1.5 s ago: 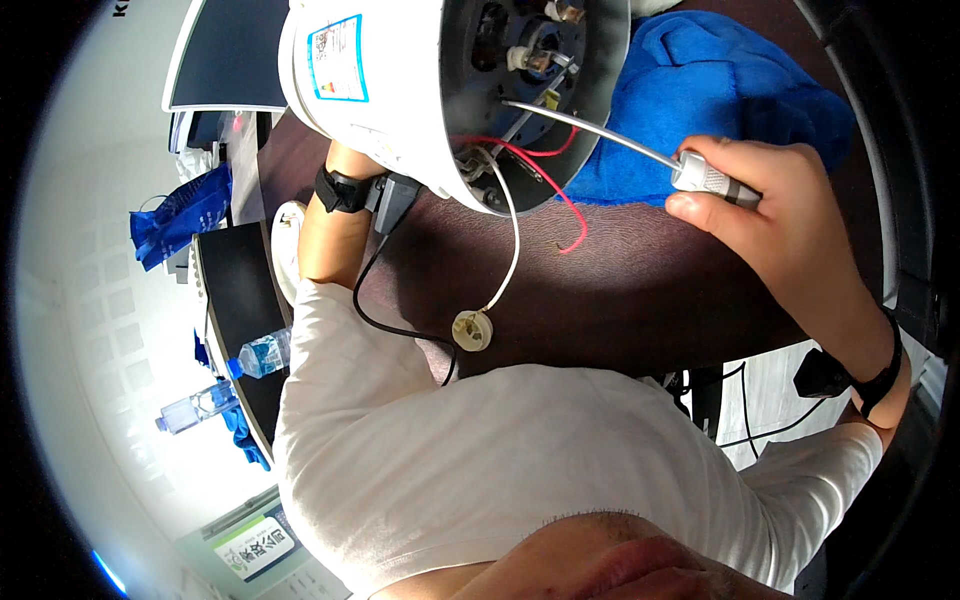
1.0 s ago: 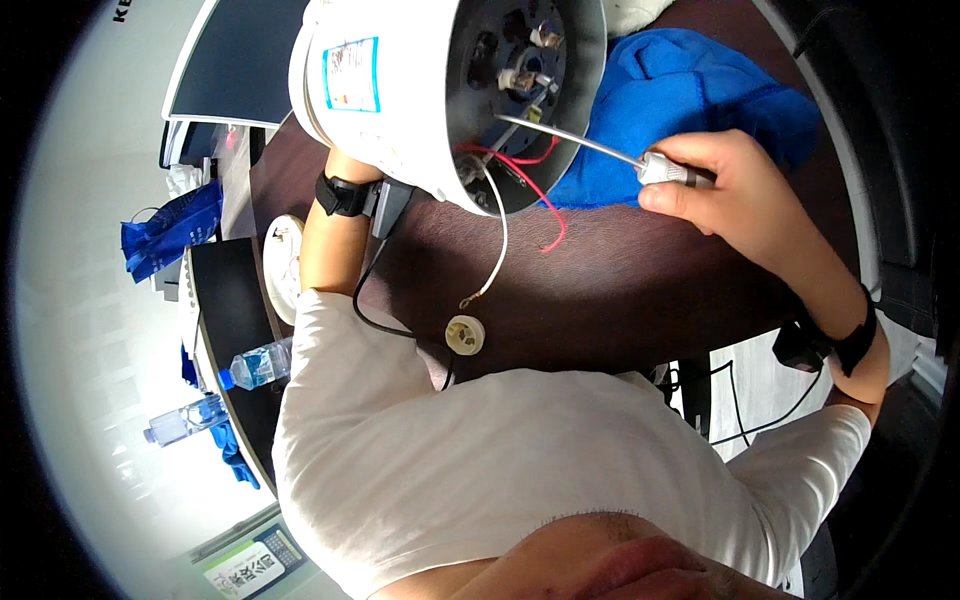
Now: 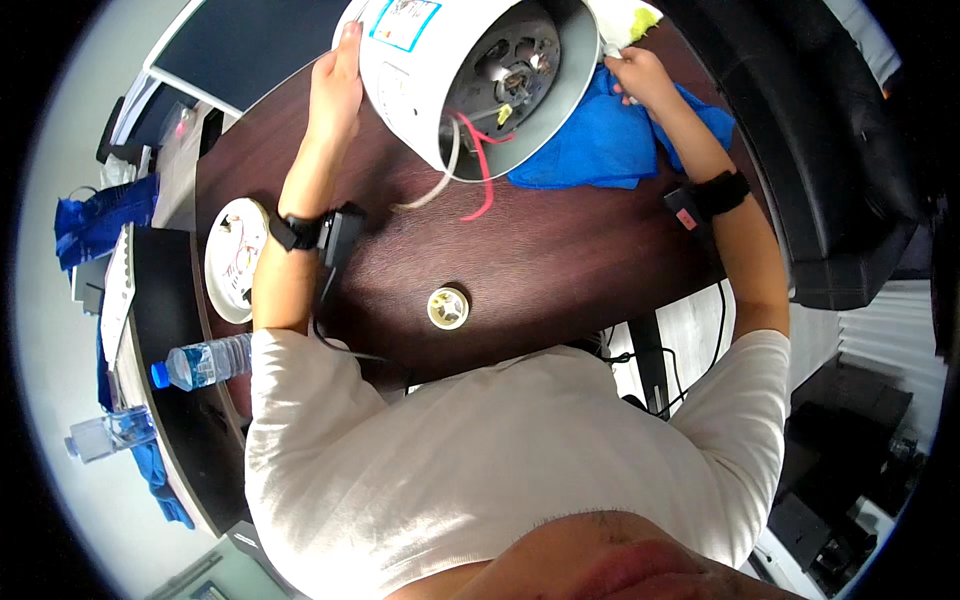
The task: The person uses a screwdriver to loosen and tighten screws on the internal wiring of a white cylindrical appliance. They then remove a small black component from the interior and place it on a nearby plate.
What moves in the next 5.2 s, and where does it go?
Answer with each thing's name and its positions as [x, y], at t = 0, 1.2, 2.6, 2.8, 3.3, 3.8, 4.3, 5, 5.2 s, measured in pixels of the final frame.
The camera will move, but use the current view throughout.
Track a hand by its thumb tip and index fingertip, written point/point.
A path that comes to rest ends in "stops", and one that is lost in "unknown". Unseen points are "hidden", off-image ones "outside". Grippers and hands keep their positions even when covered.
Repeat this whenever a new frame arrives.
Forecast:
white cylindrical rice cooker: [473, 78] [386, 12] [352, 71] [353, 75] [351, 81] [330, 99] [308, 105] [297, 112] [298, 114]
gray-handled screwdriver: [610, 52] [476, 83] stops
left hand: [350, 32]/[377, 41] [288, 51]/[322, 40] [250, 82]/[280, 63] [257, 94]/[280, 75] [263, 120]/[259, 83] [290, 153]/[249, 133] [287, 160]/[245, 100] [287, 163]/[275, 103] [287, 163]/[274, 103]
right hand: [600, 57]/[607, 64] outside outside/[439, 4] outside [450, 66]/[453, 56] [375, 49]/[379, 40] [332, 81]/[341, 88] [325, 87]/[331, 94] [320, 84]/[329, 89]

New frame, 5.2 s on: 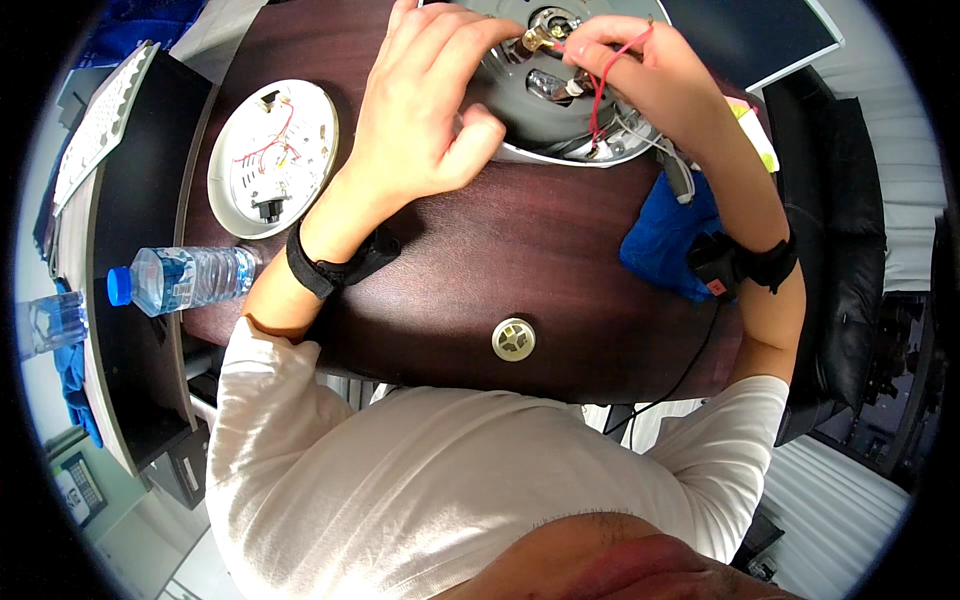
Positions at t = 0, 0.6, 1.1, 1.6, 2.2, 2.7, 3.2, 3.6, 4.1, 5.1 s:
left hand: [477, 111]/[521, 31] [484, 113]/[532, 35] stops
right hand: [570, 53]/[560, 59] [556, 61]/[556, 74] [561, 53]/[559, 76] [553, 51]/[560, 79] [594, 35]/[590, 54] [705, 153]/[656, 142] [625, 82]/[632, 123] [618, 83]/[612, 102] [612, 86]/[615, 93] [607, 79]/[615, 86]

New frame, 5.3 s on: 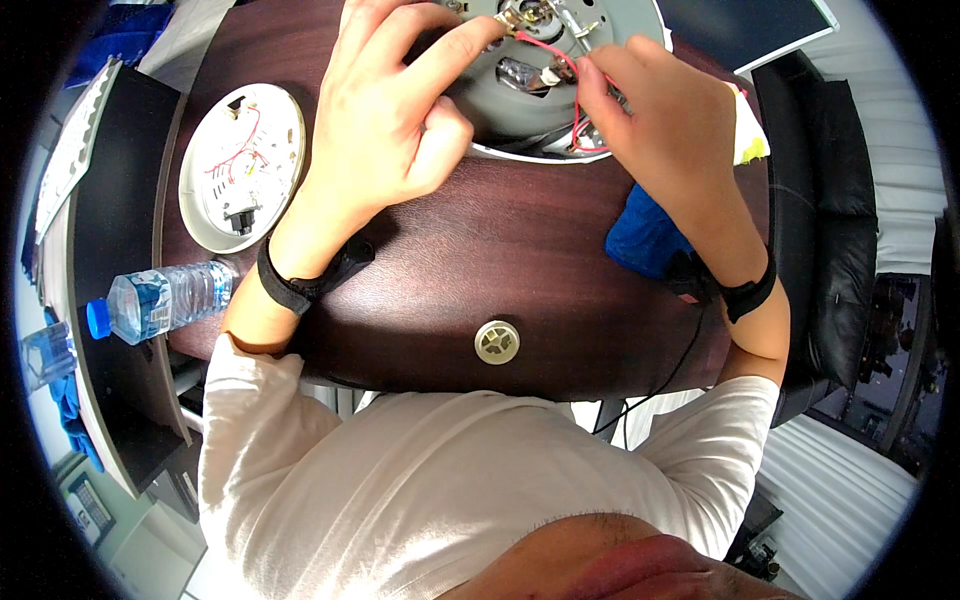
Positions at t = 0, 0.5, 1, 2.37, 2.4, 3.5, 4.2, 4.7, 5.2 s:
white cylindrical rice cooker: [522, 64] [523, 58] [523, 52] [520, 52] [521, 53] [516, 61] [520, 63] [521, 52] [473, 41]
left hand: [443, 98]/[500, 20] [453, 102]/[498, 22] [439, 101]/[495, 30] [442, 105]/[493, 30] [442, 105]/[493, 30] [444, 102]/[498, 25] [449, 101]/[501, 23] [460, 102]/[497, 23] [472, 108]/[511, 32]
right hand: [581, 70]/[606, 81] [645, 74]/[642, 81] [695, 61]/[643, 97] [579, 78]/[582, 89] [578, 75]/[582, 87] [571, 68]/[600, 96] [576, 66]/[615, 98] [609, 89]/[616, 117] [662, 105]/[650, 118]

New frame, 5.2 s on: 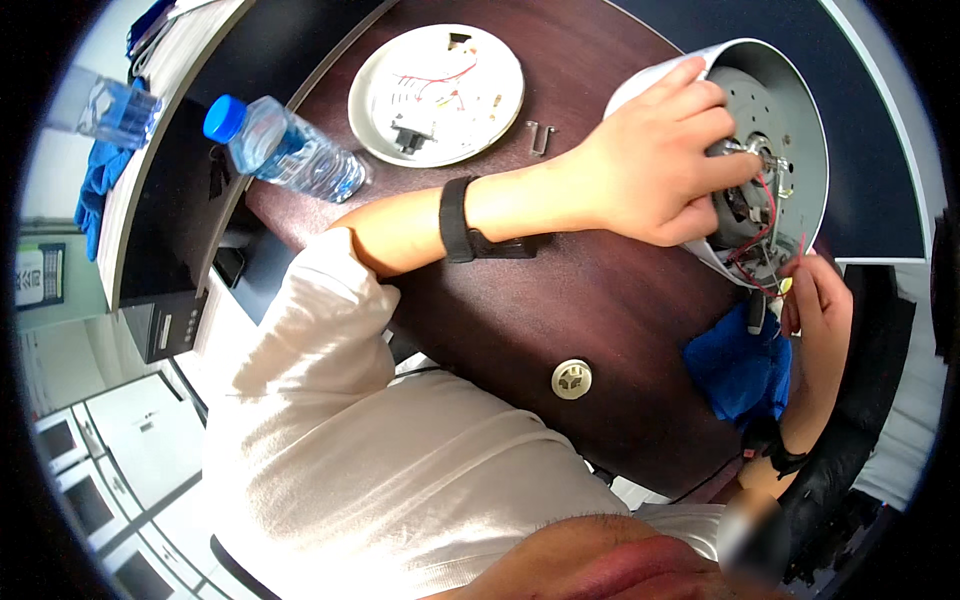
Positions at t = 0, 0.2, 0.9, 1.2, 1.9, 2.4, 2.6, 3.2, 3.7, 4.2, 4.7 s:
white cylindrical rice cooker: [723, 153] [713, 157] [690, 161] [672, 155] [691, 152] [694, 133] [693, 131] [694, 146] [704, 160] [745, 170] [725, 175]
small black power socket: [410, 138] [410, 138] [410, 138] [410, 138] [410, 138] [410, 138] [410, 138] [427, 116] [412, 96] [507, 77] [520, 69]
left hand: [698, 199]/[754, 169] [712, 196]/[756, 172] [733, 204]/[748, 184] [704, 173]/[726, 156] [477, 100]/[491, 76] [415, 68]/[435, 44] [425, 87]/[435, 72] [431, 136]/[427, 115] [426, 107]/[424, 93] [485, 57]/[504, 50] [484, 44]/[515, 35]
right hand: [794, 268]/[781, 273] [798, 276]/[788, 271] [807, 281]/[818, 263] [798, 273]/[800, 260] [794, 270]/[783, 268] [819, 245]/[813, 239] [821, 240]/[816, 233] [821, 232]/[820, 220] [808, 236]/[802, 233] [769, 279]/[772, 285] [736, 299]/[745, 284]

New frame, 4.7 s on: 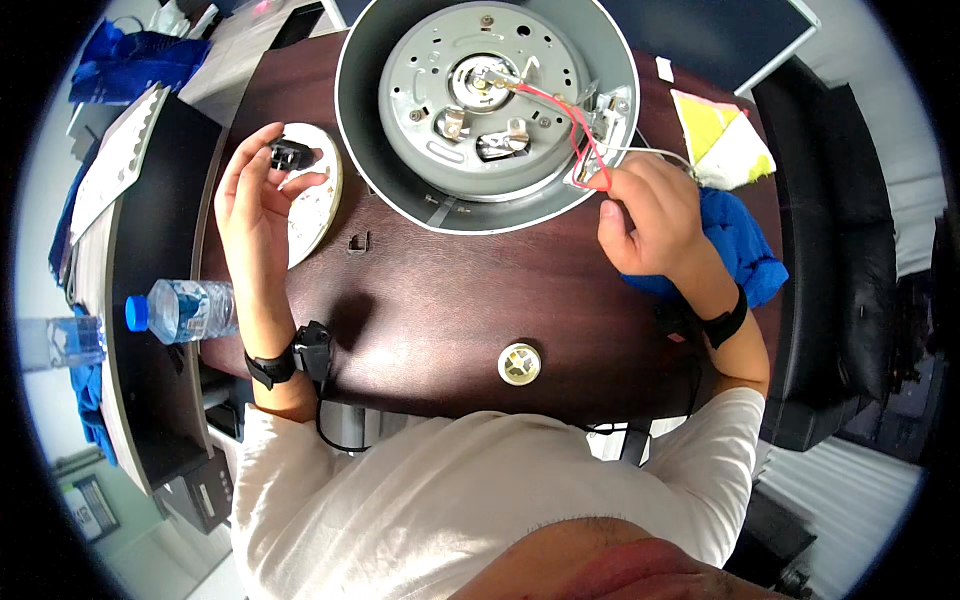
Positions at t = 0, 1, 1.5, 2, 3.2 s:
white cylindrical rice cooker: [487, 105] [471, 116] [481, 107] [499, 91] [488, 184]
small black power socket: [290, 154] [356, 166] [351, 171] [350, 178] [307, 183]
left hand: [262, 153]/[284, 126] [338, 146]/[357, 126] [340, 151]/[357, 133] [345, 155]/[360, 138] [309, 153]/[324, 131]
right hand: [608, 202]/[600, 182] [553, 76]/[572, 61] [619, 50]/[617, 50] [661, 94]/[654, 75] [628, 65]/[618, 50]

